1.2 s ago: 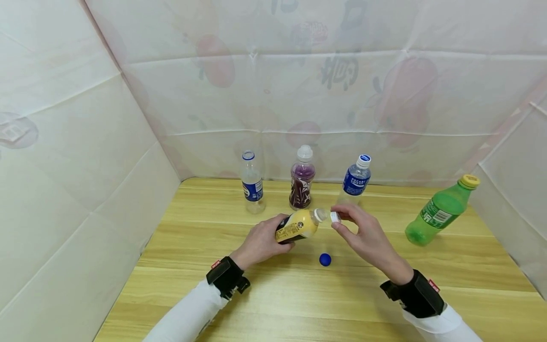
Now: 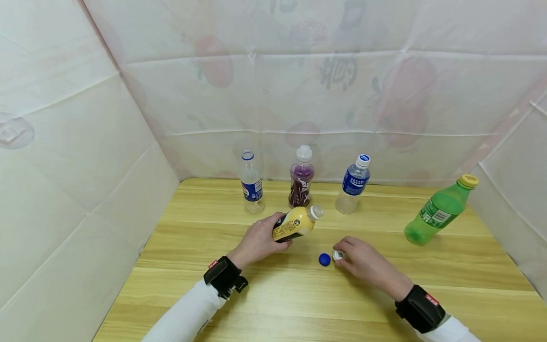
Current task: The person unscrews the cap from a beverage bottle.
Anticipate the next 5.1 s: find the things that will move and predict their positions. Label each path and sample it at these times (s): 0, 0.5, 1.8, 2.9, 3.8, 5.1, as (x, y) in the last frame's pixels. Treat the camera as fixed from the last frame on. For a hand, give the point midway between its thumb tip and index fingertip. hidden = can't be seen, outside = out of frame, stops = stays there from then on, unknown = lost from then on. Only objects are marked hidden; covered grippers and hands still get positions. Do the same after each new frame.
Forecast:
yellow bottle with black label: (295, 225) hidden (247, 206) (205, 193) (211, 200) (212, 200)
right hand: (333, 259) (334, 264) (344, 226) (344, 228) unknown

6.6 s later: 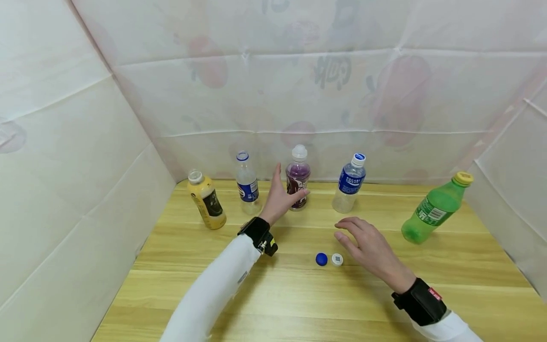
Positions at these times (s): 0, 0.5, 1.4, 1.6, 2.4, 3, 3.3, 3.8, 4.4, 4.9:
clear bottle with purple label: (297, 181) (297, 181) (296, 184) (294, 186) (299, 203) (293, 211) (291, 215) (291, 218) (293, 223) (293, 226)
large translucent bottle cap: (299, 151) (299, 151) (299, 153) (298, 155) (319, 186) (323, 196) (323, 202) stops
left hand: (289, 175) (291, 174) (293, 178) (292, 182) (299, 205) (294, 212) (293, 216) (292, 219) (298, 219) (299, 226)
right hand: (334, 233) (333, 234) (334, 233) (335, 233) (332, 219) (328, 196) (322, 197) (318, 204) (318, 205) (317, 208)

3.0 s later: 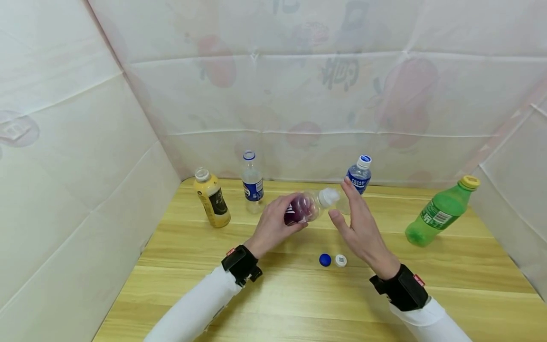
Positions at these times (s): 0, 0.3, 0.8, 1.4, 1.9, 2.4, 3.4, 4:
clear bottle with purple label: (298, 211) (297, 215) (297, 218) (298, 222) (298, 226) stops
left hand: (299, 212) (298, 215) (297, 219) (303, 219) (304, 226) (305, 229) stops
right hand: (334, 197) (328, 198) (323, 204) stops

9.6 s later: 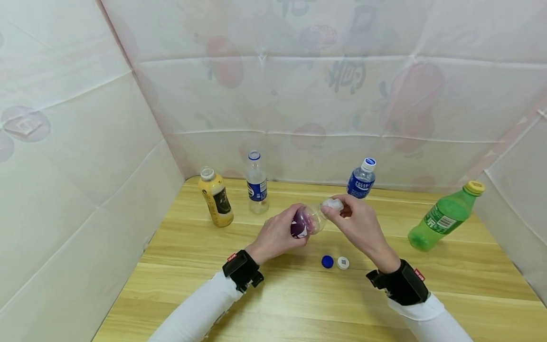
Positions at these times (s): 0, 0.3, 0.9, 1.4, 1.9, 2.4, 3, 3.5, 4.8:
large translucent bottle cap: (333, 205) (332, 205) (333, 206) (334, 206) (335, 206) (335, 206) (334, 205) (334, 205) (348, 220)
right hand: (325, 207) (326, 206) (326, 207) (327, 207) (330, 196) (326, 205) (326, 206) (326, 206) (340, 219)

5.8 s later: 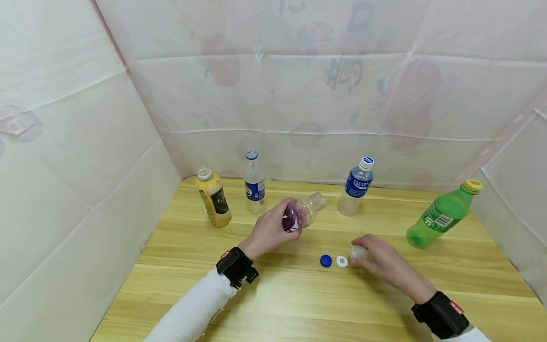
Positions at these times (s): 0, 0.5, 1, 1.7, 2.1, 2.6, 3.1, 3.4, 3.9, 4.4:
clear bottle with purple label: (293, 218) (293, 218) (293, 218) (293, 213) (294, 210) (295, 197) (300, 191) stops
left hand: (295, 218) (295, 217) (295, 218) (296, 213) (297, 203) (296, 189) (298, 188) (298, 188) (299, 190) (289, 193)
right hand: (351, 255) (350, 265) (351, 267) (354, 254) (364, 236) (362, 237) (360, 238) (358, 239) (357, 238) (362, 223)

